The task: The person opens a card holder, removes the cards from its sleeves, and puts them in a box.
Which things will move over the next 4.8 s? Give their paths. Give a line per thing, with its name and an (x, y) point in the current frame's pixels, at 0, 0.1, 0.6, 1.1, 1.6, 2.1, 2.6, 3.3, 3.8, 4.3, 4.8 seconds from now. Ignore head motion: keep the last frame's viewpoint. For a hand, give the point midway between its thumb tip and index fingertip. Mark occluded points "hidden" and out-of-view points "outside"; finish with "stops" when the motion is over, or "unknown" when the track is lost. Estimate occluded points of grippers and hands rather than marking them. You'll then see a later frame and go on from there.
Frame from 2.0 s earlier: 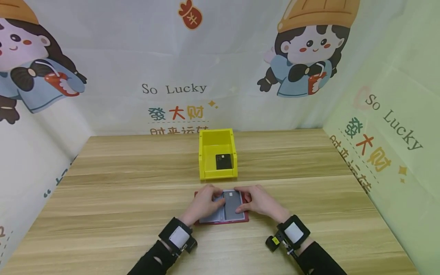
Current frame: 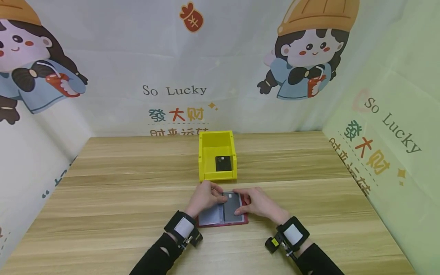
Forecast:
plain black chip card: (232, 207) (232, 207) (230, 208) (225, 208) (220, 208) (214, 208) (208, 205) (207, 195) (212, 184) (218, 165) (223, 158)
left hand: (219, 192) (219, 192) (218, 193) (214, 194) (208, 194) (203, 196) (197, 192) (197, 181) (203, 173) (210, 162) (215, 153)

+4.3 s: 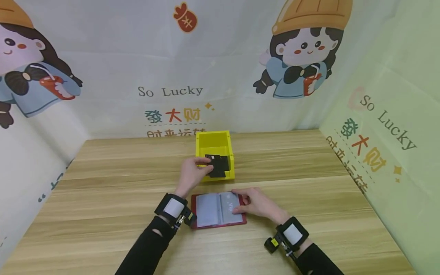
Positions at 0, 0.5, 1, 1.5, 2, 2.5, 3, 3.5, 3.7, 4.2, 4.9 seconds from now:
plain black chip card: (215, 166) (220, 158) (220, 160) stops
left hand: (207, 162) (212, 153) (214, 156) (216, 163) (217, 165) (216, 172) (213, 200) (211, 201) (211, 201) (207, 195) (199, 193)
right hand: (226, 197) (226, 197) (225, 197) (226, 197) (226, 197) (226, 197) (226, 196) (226, 196) (227, 195) (219, 192) (208, 198)

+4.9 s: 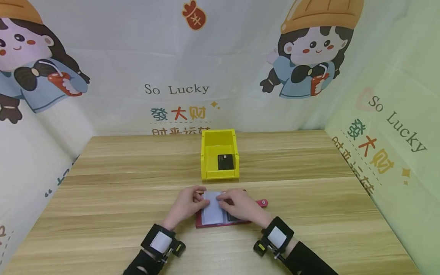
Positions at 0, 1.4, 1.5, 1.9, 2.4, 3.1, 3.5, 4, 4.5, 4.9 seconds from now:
black VIP card: (235, 210) (235, 210) (235, 210) (235, 210) (235, 206) (232, 206) (228, 206) (220, 205) (213, 203) (210, 197)
left hand: (203, 192) (220, 195) (221, 195) (221, 195) (220, 197) (217, 198) (212, 198) (208, 197) (203, 193) (200, 185)
right hand: (213, 197) (233, 196) stops

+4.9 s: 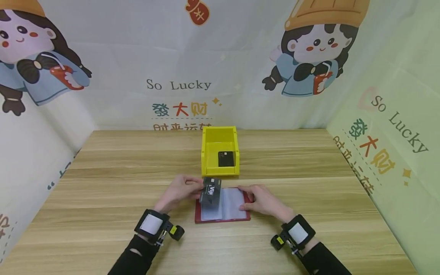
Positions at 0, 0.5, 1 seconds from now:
black VIP card: (210, 193) (217, 175) (222, 156)
left hand: (200, 182) (205, 165) (212, 157)
right hand: (232, 193) (236, 187) (237, 185)

